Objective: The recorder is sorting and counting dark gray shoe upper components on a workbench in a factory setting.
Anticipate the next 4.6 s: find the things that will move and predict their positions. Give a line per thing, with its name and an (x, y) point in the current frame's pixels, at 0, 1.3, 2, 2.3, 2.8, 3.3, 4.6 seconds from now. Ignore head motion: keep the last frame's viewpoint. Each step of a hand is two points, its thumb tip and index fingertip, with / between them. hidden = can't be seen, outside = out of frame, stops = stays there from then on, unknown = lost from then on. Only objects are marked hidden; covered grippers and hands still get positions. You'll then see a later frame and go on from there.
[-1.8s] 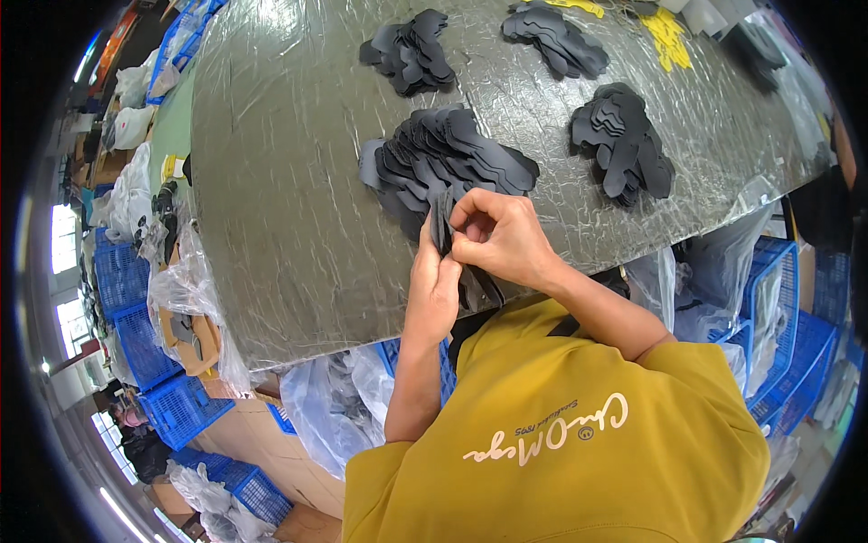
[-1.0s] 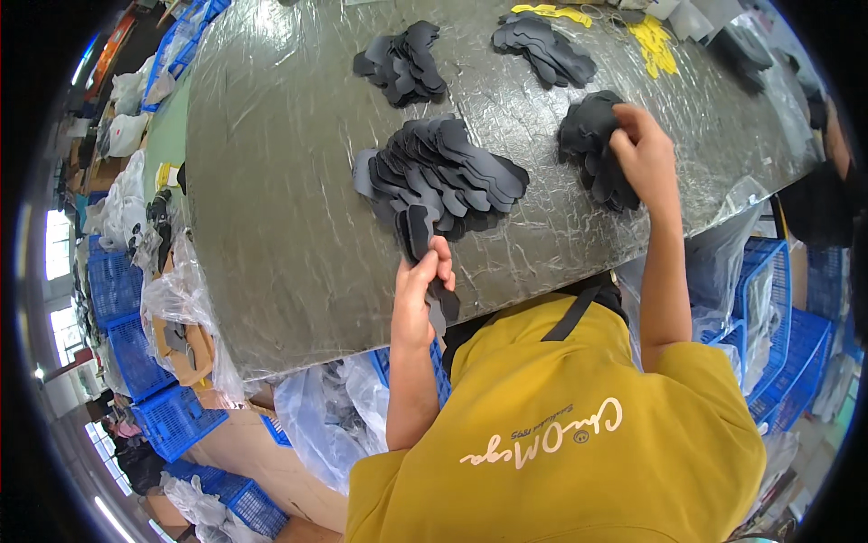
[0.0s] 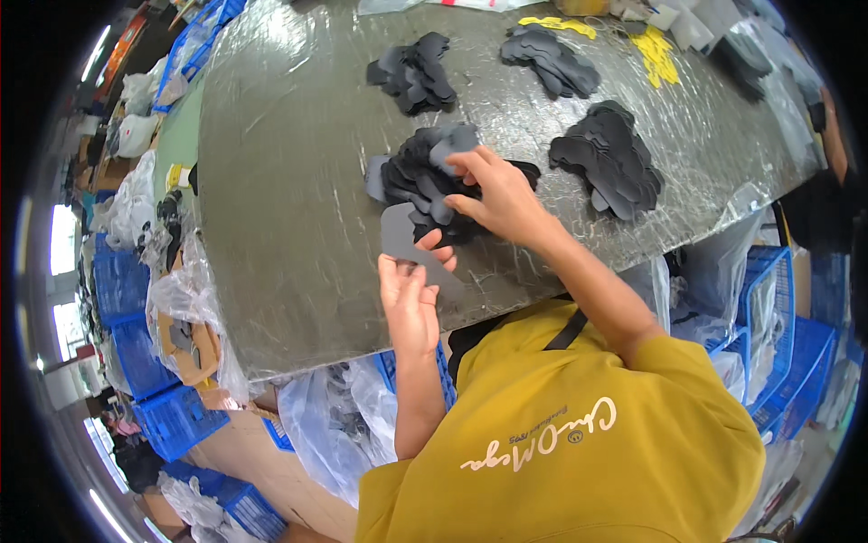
large pile of dark gray shoe pieces: (431, 179) (365, 226) (347, 232) stops
thick stack of black shoe pieces: (610, 159) (598, 160) (589, 174) (585, 180) (586, 178) (580, 185) (560, 186)
thin bunch of black shoe pieces: (591, 166) (591, 166) (590, 189) (593, 191) (580, 230) hidden hidden
left hand: (419, 262)/(409, 236) (403, 252)/(411, 226) (552, 198)/(548, 168) (542, 187)/(539, 144) (523, 219)/(528, 209) (549, 168)/(540, 152) (532, 194)/(528, 170)
right hand: (453, 195)/(455, 162) (615, 165)/(653, 137) (590, 175)/(603, 128) (585, 171)/(588, 129) (588, 174)/(588, 136) (576, 167)/(572, 146) (563, 185)/(552, 153)

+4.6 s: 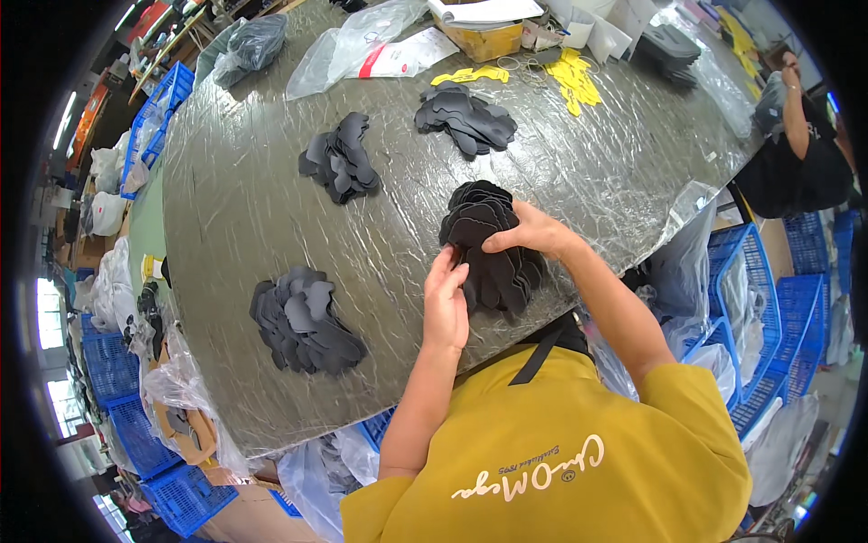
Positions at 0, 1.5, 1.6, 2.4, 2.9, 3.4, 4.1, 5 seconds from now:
large pile of dark gray shoe pieces: (304, 322) (237, 310) (239, 309) stops
thick stack of black shoe pieces: (491, 247) (461, 247) (468, 244) (471, 243) (470, 247) (469, 247) (470, 247) (455, 141)
small pile of dark gray shoe pieces: (340, 159) (340, 159) (340, 159) (355, 150) (324, 225) (320, 244) (284, 277) hidden
left hand: (461, 264)/(457, 238) (274, 310)/(262, 287) (282, 299)/(268, 274) (377, 154)/(337, 136) (330, 255)/(319, 221) (329, 268)/(284, 251) (289, 285)/(265, 271) (435, 194)/(425, 166)
right hand: (489, 250)/(478, 217) (455, 245)/(448, 212) (460, 241)/(453, 212) (469, 244)/(457, 217) (468, 245)/(456, 216) (468, 243)/(457, 214) (469, 245)/(458, 215) (446, 140)/(443, 108)

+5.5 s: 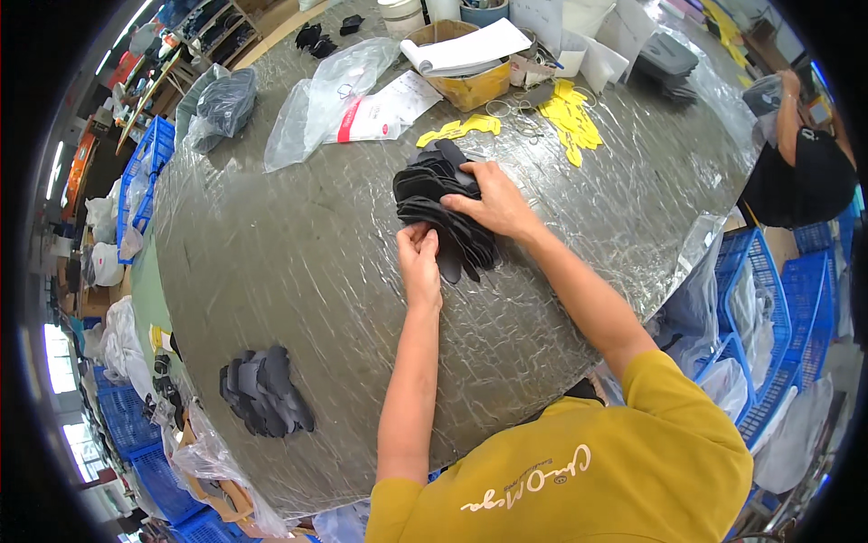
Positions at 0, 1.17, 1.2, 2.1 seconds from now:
thick stack of black shoe pieces: (445, 214) (421, 223) stops
left hand: (429, 228)/(425, 220) (402, 208)/(381, 195) (401, 209)/(380, 196) (388, 208)/(388, 203)

